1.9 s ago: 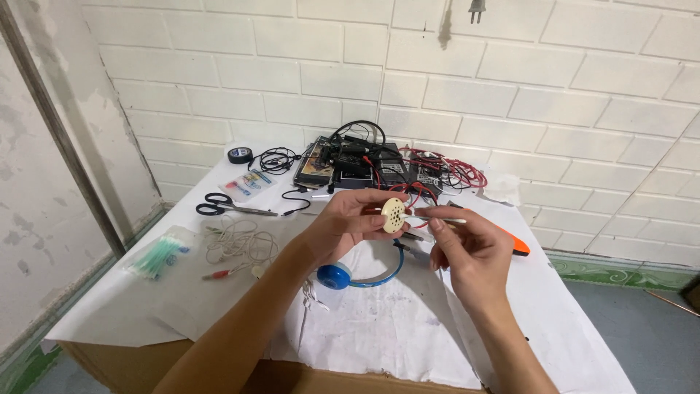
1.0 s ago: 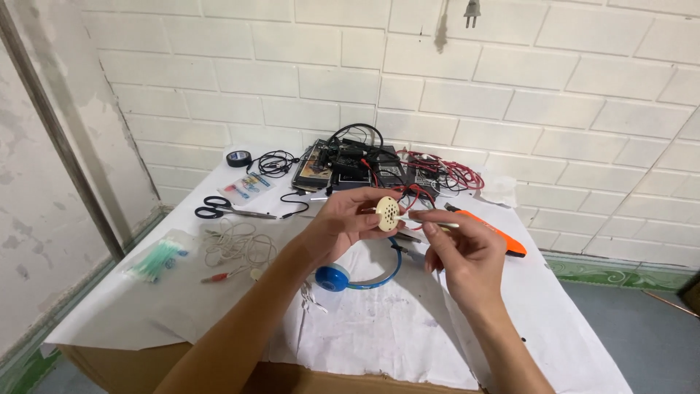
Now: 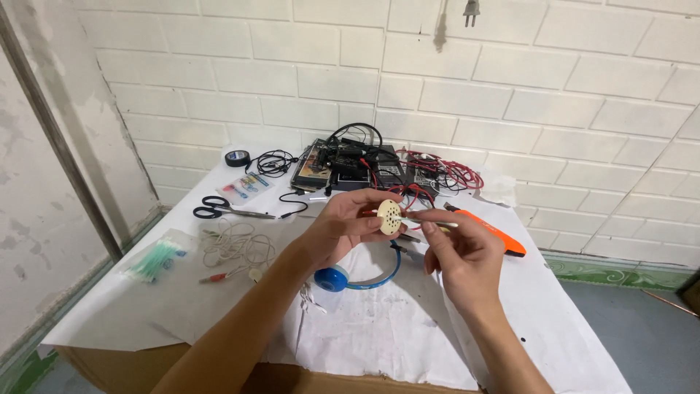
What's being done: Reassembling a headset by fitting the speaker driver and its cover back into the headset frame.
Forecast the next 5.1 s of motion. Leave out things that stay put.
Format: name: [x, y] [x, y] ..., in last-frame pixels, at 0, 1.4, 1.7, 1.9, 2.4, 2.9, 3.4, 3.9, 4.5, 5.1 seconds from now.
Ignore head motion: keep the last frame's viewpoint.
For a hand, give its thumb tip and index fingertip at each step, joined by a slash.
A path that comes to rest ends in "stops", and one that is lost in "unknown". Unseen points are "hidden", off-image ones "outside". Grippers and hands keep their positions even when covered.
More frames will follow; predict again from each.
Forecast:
right hand: [423, 224]/[418, 214] [426, 225]/[417, 216] [427, 223]/[425, 216] [430, 220]/[427, 214] [418, 228]/[413, 217] [429, 221]/[422, 214] [422, 226]/[417, 215] [417, 228]/[410, 218] [419, 223]/[418, 233] [420, 233]/[414, 231]

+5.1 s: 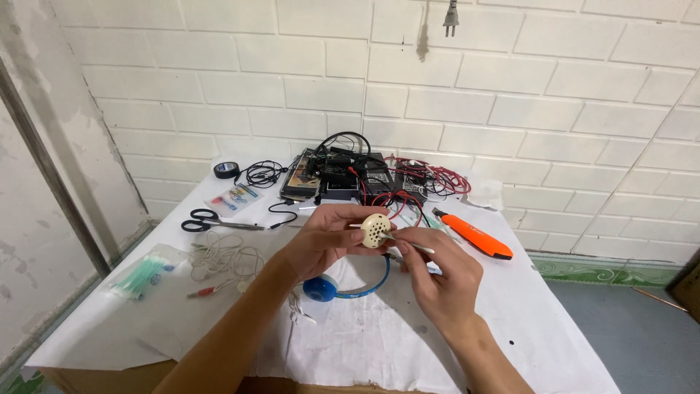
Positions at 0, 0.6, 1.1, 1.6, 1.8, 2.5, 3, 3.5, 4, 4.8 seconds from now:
cream round speaker driver: [375, 231] [372, 227] [369, 225] [369, 249] [369, 247] [374, 229] [361, 223] [359, 222] [367, 233] [372, 235]
cotton swab: [409, 243] [404, 248] [386, 235] [389, 245] [391, 247] [386, 235] [384, 242] [383, 238] [378, 240] [379, 242]
left hand: [363, 236]/[385, 214] [362, 232]/[380, 214] [361, 233]/[376, 207] [361, 248]/[385, 232] [361, 244]/[386, 230] [368, 238]/[382, 213] [351, 218]/[378, 206] [347, 218]/[375, 205] [359, 231]/[381, 216] [363, 236]/[385, 220]
right hand: [404, 240]/[398, 239] [393, 245]/[391, 237] [391, 240]/[385, 238] [388, 250]/[384, 246] [387, 249]/[385, 247] [390, 242]/[385, 241] [400, 243]/[399, 248] [396, 245]/[396, 245] [388, 245]/[388, 238] [383, 250]/[385, 246]

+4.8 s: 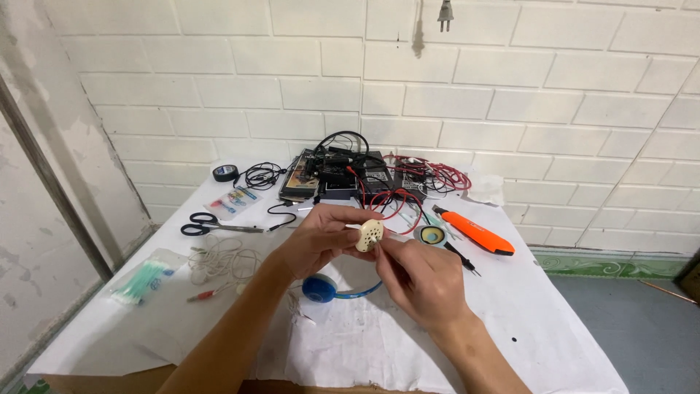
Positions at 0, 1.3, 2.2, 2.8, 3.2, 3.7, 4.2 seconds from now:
cream round speaker driver: [370, 235] [372, 239] [371, 232] [372, 227] [376, 226] [382, 217] [372, 218]
cotton swab: [376, 242] [415, 237] [380, 236] [383, 232] [410, 233] [394, 219] [387, 217]
left hand: [360, 236]/[382, 219] [383, 257]/[383, 217] [368, 226]/[386, 221] [370, 226]/[388, 208] [370, 228]/[386, 203] [387, 235]/[388, 205] [373, 238]/[369, 213]
right hand: [381, 250]/[383, 245] [395, 233]/[394, 244] [390, 240]/[388, 237] [387, 234]/[391, 231] [390, 224]/[386, 236] [400, 224]/[398, 223] [390, 218]/[390, 221]

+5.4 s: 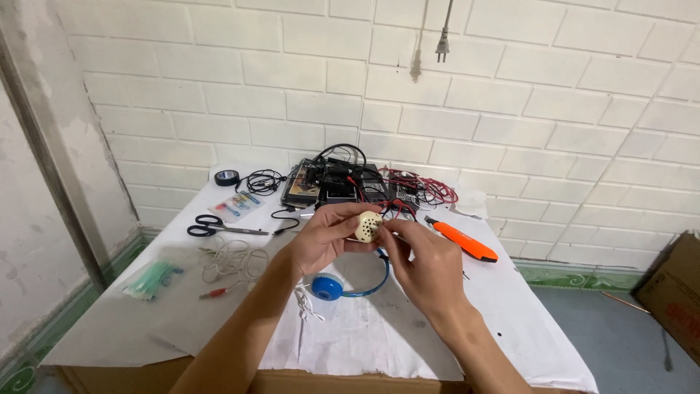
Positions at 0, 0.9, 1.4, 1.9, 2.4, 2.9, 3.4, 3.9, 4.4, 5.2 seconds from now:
cream round speaker driver: [367, 227] [363, 212] [378, 230] [381, 227] [390, 215] [384, 219] [379, 237] [383, 220] [389, 217] [392, 224]
pale blue round earpiece cover: hidden [425, 244] [399, 236] [373, 227] [387, 215] [381, 217] [377, 235] [382, 217] [388, 216] [391, 222]
left hand: [360, 217]/[378, 207] [365, 224]/[366, 199] [382, 245]/[391, 198] [384, 245]/[390, 197] [376, 225]/[375, 209] [374, 225]/[371, 207] [365, 232]/[376, 213] [374, 228]/[376, 211] [379, 230]/[383, 203] [377, 229]/[373, 191]
right hand: [385, 233]/[382, 226] [449, 249]/[455, 238] [394, 231]/[404, 214] [392, 222]/[382, 212] [398, 217]/[398, 202] [392, 225]/[398, 205] [390, 252]/[385, 218] [385, 241]/[392, 200] [386, 232]/[399, 206] [391, 228]/[395, 210]

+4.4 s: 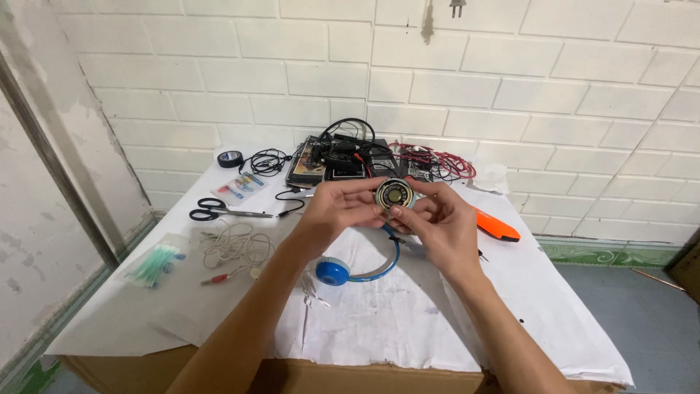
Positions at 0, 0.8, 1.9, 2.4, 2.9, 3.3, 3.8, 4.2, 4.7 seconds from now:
cream round speaker driver: [395, 195] [398, 203] [392, 200] [395, 192] [398, 193] [394, 196] [401, 196] [399, 208] [395, 213]
pale blue round earpiece cover: [394, 194] [397, 200] [394, 196] [394, 191] [397, 192] [393, 195] [399, 194] [395, 207] [392, 211]
left hand: [383, 210]/[387, 180] [382, 208]/[377, 167] [381, 200]/[377, 204] [381, 196]/[386, 200] [378, 197]/[383, 199] [379, 204]/[378, 203] [384, 202]/[387, 196] [388, 204]/[393, 205] [380, 218]/[378, 210]
right hand: [391, 212]/[406, 183] [397, 207]/[402, 187] [391, 212]/[399, 183] [396, 207]/[401, 175] [397, 208]/[405, 169] [393, 210]/[399, 176] [393, 205]/[415, 183] [406, 198]/[394, 196] [400, 208]/[400, 200]

